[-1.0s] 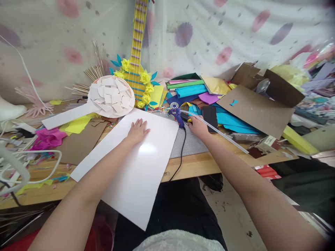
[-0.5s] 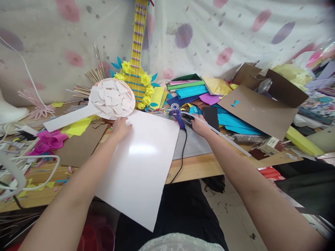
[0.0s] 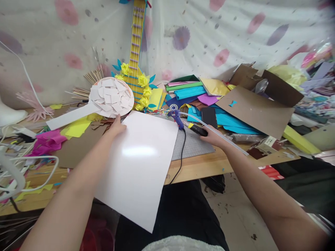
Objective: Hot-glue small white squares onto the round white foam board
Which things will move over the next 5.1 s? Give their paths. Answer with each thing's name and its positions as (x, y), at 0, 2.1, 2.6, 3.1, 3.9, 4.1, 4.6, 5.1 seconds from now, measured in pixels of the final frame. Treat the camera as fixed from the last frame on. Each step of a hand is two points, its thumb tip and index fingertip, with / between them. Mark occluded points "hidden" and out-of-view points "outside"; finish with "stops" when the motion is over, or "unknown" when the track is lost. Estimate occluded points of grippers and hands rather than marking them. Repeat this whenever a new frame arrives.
large white foam board sheet: (138, 162) (127, 139) (137, 161) (127, 166) (136, 163) (136, 162) (146, 164) (158, 165)
yellow and black utility knife: (198, 130) (165, 117) (154, 119) (136, 124) (160, 120) (162, 121) (171, 127) (171, 124)
left hand: (126, 128)/(119, 115) (90, 104)/(83, 95) (88, 110)/(79, 102) (124, 134)/(122, 128) (131, 130)/(128, 128) (134, 129)/(122, 122) (142, 131)/(126, 126) (139, 130)/(130, 126)
right hand: (199, 136)/(199, 132) (160, 124)/(165, 120) (153, 126)/(150, 121) (139, 131)/(138, 124) (160, 125)/(161, 121) (160, 123)/(161, 120) (177, 130)/(172, 125) (173, 128)/(173, 123)

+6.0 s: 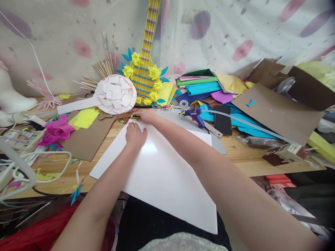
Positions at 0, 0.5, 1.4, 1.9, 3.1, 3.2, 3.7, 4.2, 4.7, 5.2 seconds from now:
large white foam board sheet: (164, 166) (164, 166) (159, 165) (147, 160) (145, 158) (145, 158) (145, 158) (145, 158) (152, 163) (159, 170)
yellow and black utility knife: (136, 117) (141, 118) (164, 125) (151, 122) (189, 130) (192, 130) (205, 133) (213, 134) (156, 120) (142, 117)
left hand: (144, 129)/(135, 123) (144, 129)/(135, 124) (142, 128)/(133, 125) (136, 125)/(133, 120) (135, 126)/(133, 120) (136, 126)/(133, 121) (136, 125)/(133, 120) (136, 126)/(133, 120) (140, 128)/(137, 125) (146, 129)/(143, 126)
right hand: (139, 118)/(135, 115) (143, 119)/(140, 118) (166, 127)/(161, 121) (154, 123)/(148, 119) (194, 132)/(186, 126) (197, 133)/(189, 127) (210, 135)/(201, 129) (219, 136)/(209, 130) (157, 123)/(153, 115) (143, 119)/(140, 114)

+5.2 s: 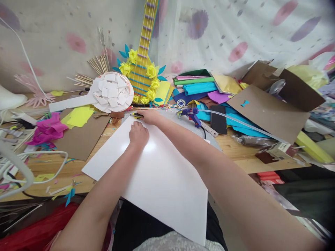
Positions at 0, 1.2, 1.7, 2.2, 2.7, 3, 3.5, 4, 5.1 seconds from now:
large white foam board sheet: (156, 169) (155, 165) (151, 163) (149, 161) (140, 158) (142, 160) (142, 160) (142, 160) (148, 169)
yellow and black utility knife: (139, 116) (155, 121) (158, 122) (162, 124) (171, 125) (180, 127) (196, 131) (187, 120) (162, 117)
left hand: (143, 128)/(140, 125) (142, 128)/(140, 125) (139, 126)/(136, 123) (136, 125)/(134, 123) (126, 125)/(123, 121) (126, 125)/(123, 121) (126, 125)/(123, 121) (131, 125)/(128, 122) (139, 126)/(135, 118)
right hand: (140, 118)/(137, 113) (158, 122)/(153, 119) (161, 123)/(157, 120) (166, 125)/(160, 122) (175, 126)/(168, 122) (184, 129)/(177, 124) (199, 133)/(192, 128) (190, 123)/(184, 115) (158, 127)/(159, 124)

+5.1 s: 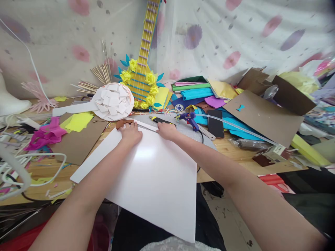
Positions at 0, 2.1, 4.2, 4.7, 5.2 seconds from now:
large white foam board sheet: (147, 173) (159, 65) (227, 85) (228, 94) (228, 94)
round white foam board with neck: (113, 102) hidden (117, 98) (122, 95) (119, 129)
long white foam strip: (148, 126) (165, 128) (165, 128) (165, 128) (152, 102)
left hand: (138, 130)/(135, 123) (113, 87)/(129, 90) (100, 110)/(99, 108) (97, 98)/(100, 99) (97, 124)/(95, 122)
right hand: (157, 131)/(158, 128) (197, 96)/(187, 100) (200, 93)/(200, 85) (161, 115)/(162, 113) (162, 116)/(161, 111)

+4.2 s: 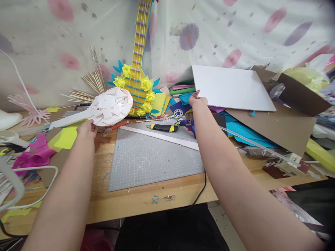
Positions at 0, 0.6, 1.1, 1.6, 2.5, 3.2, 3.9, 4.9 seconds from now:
large white foam board sheet: (230, 88) (232, 98) stops
yellow and black utility knife: (163, 128) (163, 128) (163, 128) (163, 128) (163, 128) hidden hidden (177, 128)
round white foam board with neck: (111, 107) (114, 106) (113, 143) (122, 145) (139, 148) (139, 148) (139, 148) (121, 142)
long white foam strip: (161, 137) (161, 137) (148, 111) (149, 131) (159, 153) (161, 135) (148, 136) (149, 145)
left hand: (93, 120)/(91, 119) (86, 110)/(90, 111) (89, 138)/(87, 136) unknown
right hand: (200, 96)/(199, 87) (159, 124)/(160, 121) (160, 124)/(159, 118) (153, 134)/(146, 127) (151, 154)/(147, 149) (148, 139)/(147, 129) unknown

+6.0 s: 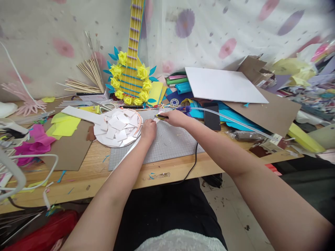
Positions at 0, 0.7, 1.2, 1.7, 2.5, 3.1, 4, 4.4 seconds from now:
yellow and black utility knife: (164, 117) (175, 123) (160, 118) (169, 126) (157, 117) (170, 126) (160, 101) (163, 110)
long white foam strip: (141, 138) (136, 143) (152, 124) (151, 123) (152, 122) (153, 116) (152, 119) (157, 120)
left hand: (155, 124)/(157, 126) (155, 122)/(157, 122) (150, 127)/(151, 128) (149, 126)/(150, 127) (151, 125)/(154, 125) (150, 123)/(153, 123) (151, 123)/(153, 118) (155, 125)/(156, 119)
right hand: (165, 120)/(160, 115) (177, 127)/(172, 120) (162, 121)/(158, 115) (170, 128)/(165, 123) (159, 120)/(155, 115) (173, 128)/(168, 122) (166, 109)/(161, 96) (165, 117)/(163, 104)

